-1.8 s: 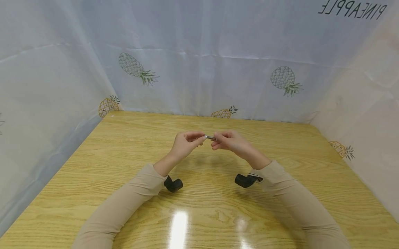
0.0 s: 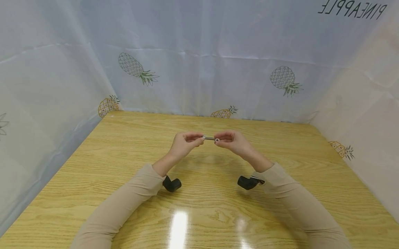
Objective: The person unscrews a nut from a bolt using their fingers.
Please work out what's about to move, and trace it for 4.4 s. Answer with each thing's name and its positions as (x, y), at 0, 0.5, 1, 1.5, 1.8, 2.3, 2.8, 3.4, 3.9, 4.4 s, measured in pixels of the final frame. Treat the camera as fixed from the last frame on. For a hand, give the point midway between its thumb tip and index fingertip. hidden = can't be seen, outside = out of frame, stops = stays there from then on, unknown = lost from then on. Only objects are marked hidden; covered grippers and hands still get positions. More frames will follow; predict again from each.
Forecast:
silver metal bolt: (208, 138) (207, 140) (205, 142) (202, 143) (200, 144) (197, 145) (194, 147) (193, 151) stops
silver hex nut: (217, 140) (219, 142) (222, 143) (227, 145) (230, 146) (234, 147) (236, 150) (235, 152) stops
left hand: (203, 138) (202, 139) (201, 141) (198, 142) (195, 143) (192, 144) (190, 147) (189, 150) stops
right hand: (215, 141) (217, 143) (221, 144) (226, 146) (229, 147) (233, 148) (236, 151) (235, 154) stops

